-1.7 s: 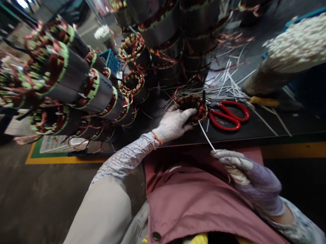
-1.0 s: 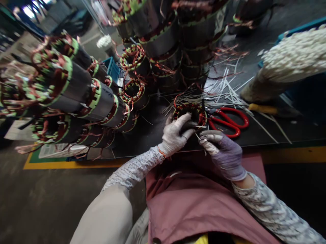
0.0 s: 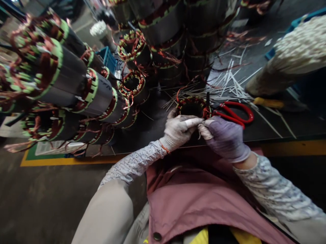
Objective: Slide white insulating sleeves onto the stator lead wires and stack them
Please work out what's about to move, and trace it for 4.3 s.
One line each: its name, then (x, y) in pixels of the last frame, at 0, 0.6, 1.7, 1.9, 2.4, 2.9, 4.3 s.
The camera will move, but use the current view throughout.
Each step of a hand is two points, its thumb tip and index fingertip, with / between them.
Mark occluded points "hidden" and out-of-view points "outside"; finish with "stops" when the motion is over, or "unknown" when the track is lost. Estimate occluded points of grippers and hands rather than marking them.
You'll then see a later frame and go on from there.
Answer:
copper-wound motor stator: (194, 111) (195, 110) (196, 115) (195, 115) (198, 114) stops
white insulating sleeve: (203, 123) hidden (254, 107) stops
white insulating sleeve: hidden hidden hidden hidden (211, 146) (213, 145) (206, 122)
left hand: (199, 126)/(203, 123) (192, 132)/(195, 118) (179, 125)/(193, 119) (178, 125)/(194, 124) (191, 127)/(201, 119) (194, 127)/(201, 121) (195, 125)/(201, 110)

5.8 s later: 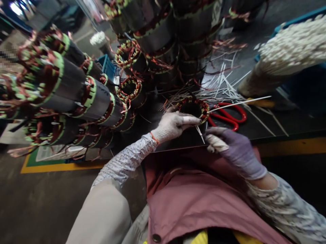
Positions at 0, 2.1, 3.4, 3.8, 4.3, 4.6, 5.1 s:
copper-wound motor stator: (193, 111) (192, 110) (191, 109) (191, 109) (191, 110) (191, 110) (185, 118)
red-handled scissors: (225, 115) (225, 115) (225, 115) (225, 115) (225, 115) (225, 115) (220, 122)
white insulating sleeve: (201, 134) hidden hidden hidden hidden hidden (195, 93)
white insulating sleeve: hidden (214, 133) (198, 129) (199, 122) (196, 124) (200, 130) (204, 135)
left hand: (193, 124)/(200, 123) (190, 128)/(195, 121) (194, 123)/(198, 121) (194, 123)/(199, 123) (194, 127)/(200, 123) (191, 129)/(194, 118) (187, 138)/(187, 125)
right hand: (207, 135)/(205, 135) (225, 166)/(221, 163) (199, 133)/(199, 134) (193, 124)/(197, 125) (210, 108)/(206, 124) unknown

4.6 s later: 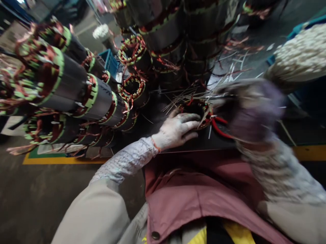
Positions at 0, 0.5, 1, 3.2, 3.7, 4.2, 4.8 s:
copper-wound motor stator: (195, 113) (188, 122) (186, 123) (132, 49) (128, 76) stops
copper-wound motor stator: hidden hidden hidden (121, 0) outside hidden (194, 120)
red-handled scissors: (220, 125) (224, 130) (221, 150) (220, 127) (221, 128) (223, 123) (229, 121)
left hand: (194, 134)/(198, 123) (189, 142)/(190, 129) (188, 141)/(189, 130) (147, 53)/(140, 45) unknown

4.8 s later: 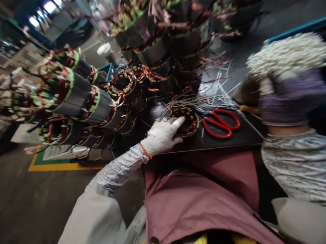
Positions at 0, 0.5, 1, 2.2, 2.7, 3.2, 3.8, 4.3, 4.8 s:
copper-wound motor stator: (184, 122) (184, 121) (184, 119) (183, 119) (183, 119) (185, 118) (185, 113) (186, 119) (189, 119)
white insulating sleeve: hidden hidden (195, 138) (189, 133) (189, 135) (199, 131) (218, 124) stops
left hand: (181, 140)/(185, 121) (181, 137)/(183, 132) (186, 135)/(189, 126) (185, 128)/(192, 127) (187, 132)/(193, 123) (184, 135)/(187, 119) (174, 120)/(177, 120) (178, 133)/(186, 130) (182, 131)/(187, 126)

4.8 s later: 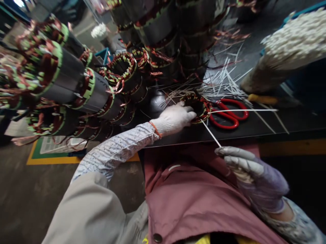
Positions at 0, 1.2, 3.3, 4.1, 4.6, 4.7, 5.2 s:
copper-wound motor stator: (194, 108) (195, 107) (186, 108) (187, 109) (188, 106) (189, 104) (188, 102)
white insulating sleeve: (211, 134) (196, 111) hidden hidden hidden hidden hidden
white insulating sleeve: hidden hidden hidden hidden (211, 122) (200, 130) (195, 131)
left hand: (186, 121)/(191, 116) (191, 119)/(193, 101) (177, 121)/(188, 114) (179, 124)/(186, 118) (182, 120)/(190, 115) (183, 120)/(191, 113) (187, 118)/(192, 110)
right hand: (229, 164)/(219, 158) (203, 135)/(198, 132) (290, 60)/outside unknown

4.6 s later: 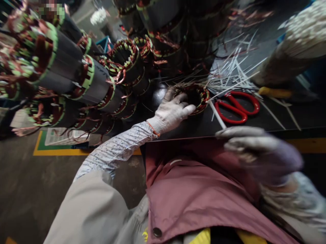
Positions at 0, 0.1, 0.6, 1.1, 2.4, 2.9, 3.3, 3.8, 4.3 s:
copper-wound motor stator: (193, 98) (195, 96) (194, 94) (194, 94) (192, 93) (193, 94) (194, 92) (195, 98) (189, 108)
white insulating sleeve: (218, 115) (205, 124) (200, 124) (205, 121) (199, 114) (200, 114) (205, 110) (233, 98) (233, 98)
left hand: (186, 113)/(195, 108) (188, 113)/(196, 106) (191, 111)/(197, 103) (192, 110)/(198, 100) (195, 105)/(199, 106) (194, 105)/(199, 106) (195, 107)/(199, 100) (191, 116)/(193, 101) (187, 123)/(189, 112)
right hand: (219, 150)/(221, 148) (212, 153)/(214, 152) (206, 150)/(207, 149) (213, 141)/(214, 140) (196, 111)/(197, 115) (193, 106)/(198, 109) (207, 117)/(212, 126) unknown

